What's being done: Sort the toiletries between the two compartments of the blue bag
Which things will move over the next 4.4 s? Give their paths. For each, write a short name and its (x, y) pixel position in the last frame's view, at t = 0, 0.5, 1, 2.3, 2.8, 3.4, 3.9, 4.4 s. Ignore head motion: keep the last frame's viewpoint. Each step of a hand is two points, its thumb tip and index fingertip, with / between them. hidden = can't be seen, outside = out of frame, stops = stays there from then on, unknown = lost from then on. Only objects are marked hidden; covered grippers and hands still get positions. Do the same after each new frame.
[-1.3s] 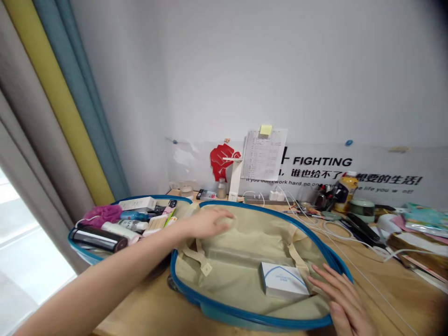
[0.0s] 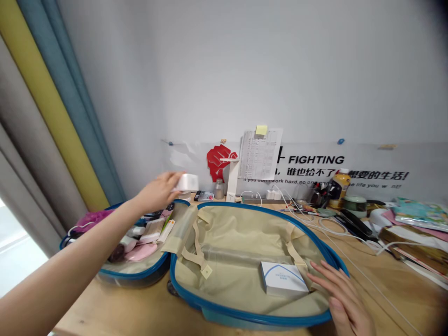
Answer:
long white carton: (183, 182) (251, 267) (245, 271) (237, 267) stops
large black bottle: (115, 252) (115, 252) (115, 252) (101, 249) (100, 247) (229, 264) (243, 287) (244, 295)
left hand: (180, 191)/(183, 175) (254, 282)/(258, 251) (245, 286)/(250, 256) (79, 254)/(107, 238) (97, 248)/(108, 237) (223, 281)/(231, 245) (240, 306)/(241, 272) (244, 313)/(242, 276)

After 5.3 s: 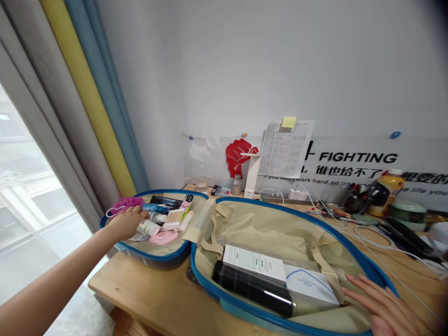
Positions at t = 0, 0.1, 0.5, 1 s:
white bottle with green label: (146, 227) (147, 226) (154, 215) (253, 230)
left hand: (135, 227)/(146, 218) (134, 229)/(147, 219) (148, 216)/(152, 209) (243, 236)/(245, 227)

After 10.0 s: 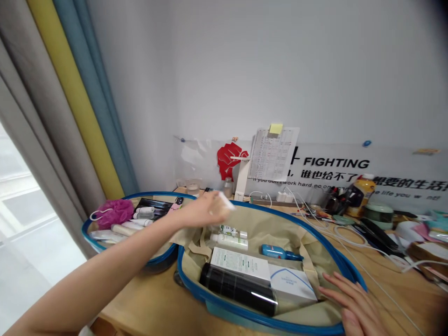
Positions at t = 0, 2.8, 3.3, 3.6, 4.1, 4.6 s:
pack of cotton swabs: (223, 204) (294, 286) stops
toothpaste tube: (144, 213) (143, 211) (141, 204) (190, 192) (276, 228) (284, 243)
left hand: (224, 221)/(217, 195) (144, 221)/(142, 225) (141, 193)/(139, 198) (192, 181)/(192, 183) (282, 224)/(283, 223) (289, 240)/(288, 238)

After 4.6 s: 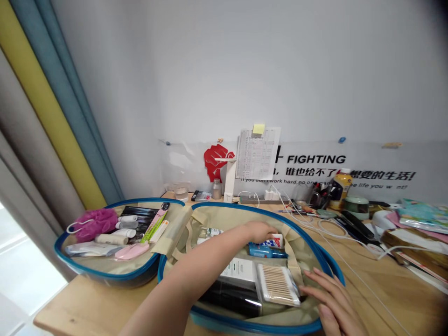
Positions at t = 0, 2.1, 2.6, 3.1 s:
toothpaste tube: (270, 241) (260, 240) stops
beige bandage roll: (112, 239) (114, 238) (115, 234) (206, 229)
left hand: (275, 238)/(275, 235) (103, 240)/(112, 236) (108, 231)/(112, 232) (194, 231)/(199, 226)

